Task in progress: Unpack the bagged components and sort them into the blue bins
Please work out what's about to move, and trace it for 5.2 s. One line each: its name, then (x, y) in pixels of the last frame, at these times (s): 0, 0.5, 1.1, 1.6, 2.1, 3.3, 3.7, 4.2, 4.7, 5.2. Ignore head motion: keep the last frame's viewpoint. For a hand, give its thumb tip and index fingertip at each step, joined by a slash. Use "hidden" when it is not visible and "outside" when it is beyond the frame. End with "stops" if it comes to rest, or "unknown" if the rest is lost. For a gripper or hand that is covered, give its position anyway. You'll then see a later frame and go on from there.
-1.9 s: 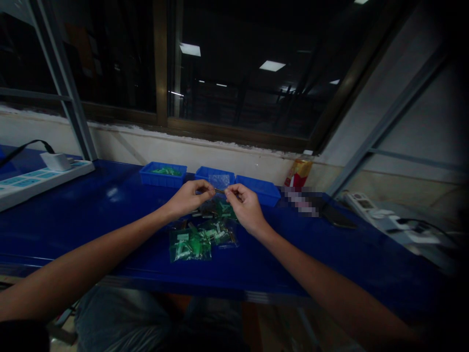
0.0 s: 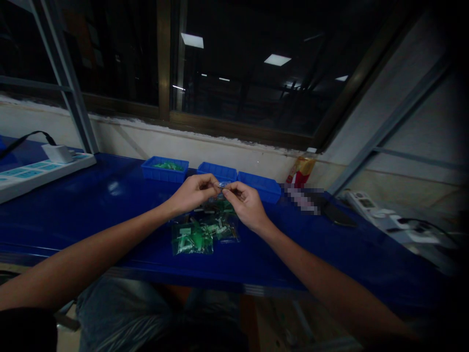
small clear plastic bag: (223, 188) (225, 189) (230, 183) (216, 185) (221, 187) (218, 196) (221, 192) (274, 176) (262, 181) (260, 181)
left hand: (220, 190)/(218, 192) (224, 190)/(221, 190) (221, 188)/(210, 200) (217, 184)/(214, 186) (219, 191)/(223, 188) (214, 197)/(214, 194) (215, 191)/(216, 189) (184, 181)/(187, 181) (197, 198)/(195, 190) (190, 191)/(193, 189)
right hand: (223, 191)/(222, 193) (228, 189)/(231, 195) (237, 182)/(234, 186) (226, 192)/(218, 190) (225, 191)/(226, 182) (222, 197)/(221, 195) (230, 190)/(224, 187) (281, 179)/(279, 174) (267, 181)/(269, 180) (267, 179)/(270, 180)

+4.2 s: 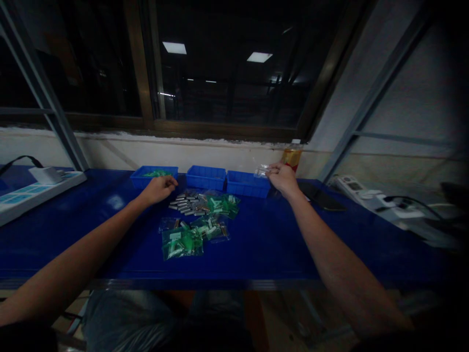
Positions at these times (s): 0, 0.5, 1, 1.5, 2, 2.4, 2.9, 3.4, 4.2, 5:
small clear plastic bag: (262, 171) (251, 177) (249, 178) (247, 178) hidden hidden hidden hidden hidden hidden
small silver metal cylinder: hidden hidden hidden hidden (184, 180) (206, 189) (205, 194) stops
left hand: (175, 186)/(178, 186) (188, 201)/(188, 194) (182, 196)/(185, 193) (183, 195)/(187, 193) (185, 186)/(188, 182) (202, 195)/(208, 187) (205, 198)/(209, 183) (199, 196)/(207, 179) (205, 199)/(208, 191) (202, 197)/(207, 194)
right hand: (269, 174)/(267, 168) (256, 177)/(258, 176) (256, 175)/(259, 176) (256, 174)/(259, 175) (241, 175)/(241, 174) (210, 200)/(209, 193) (212, 197)/(210, 194) (213, 197)/(212, 194) (211, 195)/(212, 196) (213, 194)/(211, 191)

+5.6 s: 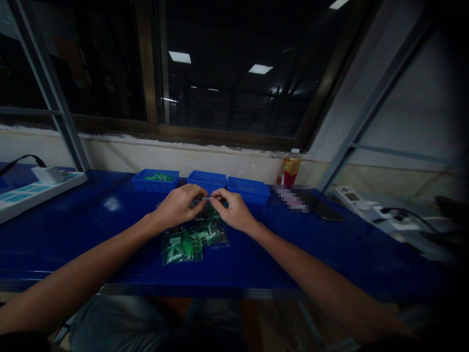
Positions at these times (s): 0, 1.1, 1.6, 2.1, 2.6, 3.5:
small silver metal cylinder: (207, 198) (207, 198) (207, 198) (210, 198) (207, 202) (224, 186)
right hand: (211, 199)/(210, 198) (211, 201)/(208, 199) (210, 196)/(213, 208) (212, 202)/(211, 199) (210, 200)/(212, 206) (227, 188)/(227, 186)

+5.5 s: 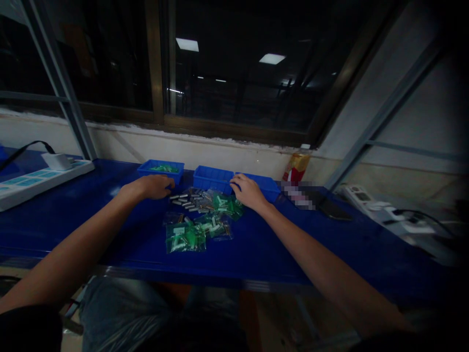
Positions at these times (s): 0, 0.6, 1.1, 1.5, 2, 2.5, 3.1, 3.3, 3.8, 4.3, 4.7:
small silver metal cylinder: hidden (178, 190) (206, 195) (216, 188) (214, 191) (212, 193) (214, 190) (213, 190) (213, 189) stops
left hand: (169, 192)/(173, 189) (173, 190)/(173, 192) (203, 196)/(202, 196) (196, 188)/(195, 180) (193, 203)/(195, 194) (205, 199)/(203, 189) (212, 193)/(209, 192) (212, 193)/(207, 196) (212, 193)/(213, 184) (210, 187)/(205, 193) (211, 192)/(213, 183)
right hand: (231, 184)/(228, 183) (233, 182)/(229, 183) (211, 198)/(209, 196) (220, 189)/(219, 189) (219, 191)/(218, 193) (217, 190)/(216, 193) (215, 197)/(213, 185) (217, 196)/(212, 191) (217, 190)/(215, 194) (214, 195)/(213, 189) (219, 188)/(216, 192)

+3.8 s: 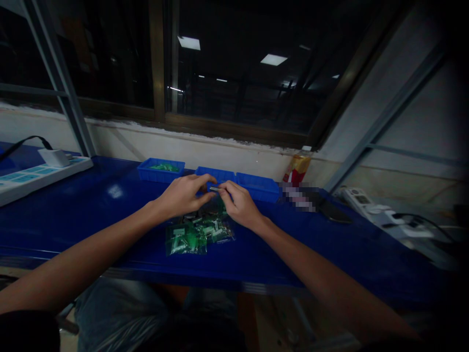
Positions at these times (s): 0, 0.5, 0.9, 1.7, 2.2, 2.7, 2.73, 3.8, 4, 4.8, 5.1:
left hand: (214, 193)/(215, 184) (212, 187)/(207, 193) (213, 192)/(215, 183) (214, 190)/(214, 183) (215, 187)/(215, 183) (213, 189)/(215, 183) (213, 188)/(215, 183) (198, 190)/(200, 191) (201, 187)/(204, 186) (209, 186)/(209, 185) (209, 175)/(208, 193)
right hand: (220, 190)/(216, 194) (216, 196)/(215, 189) (221, 188)/(218, 192) (221, 189)/(218, 190) (221, 191)/(220, 182) (220, 190)/(219, 187) (220, 190)/(219, 186) (236, 181)/(235, 182) (234, 180)/(233, 182) (222, 185)/(222, 187) (224, 186)/(223, 187)

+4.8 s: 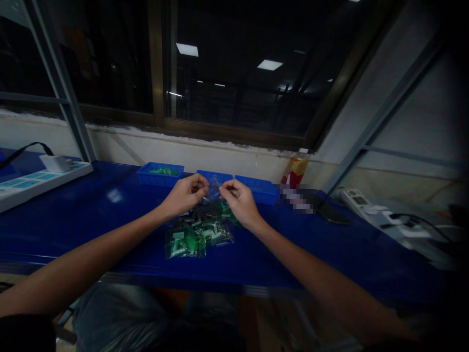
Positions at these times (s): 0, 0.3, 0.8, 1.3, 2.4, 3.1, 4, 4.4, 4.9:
left hand: (207, 189)/(208, 188) (207, 178)/(207, 197) (209, 192)/(210, 190) (215, 195)/(215, 191) (213, 188)/(216, 193) (214, 196)/(215, 192) (212, 194)/(215, 194) (215, 202)/(217, 196) (209, 187)/(207, 191)

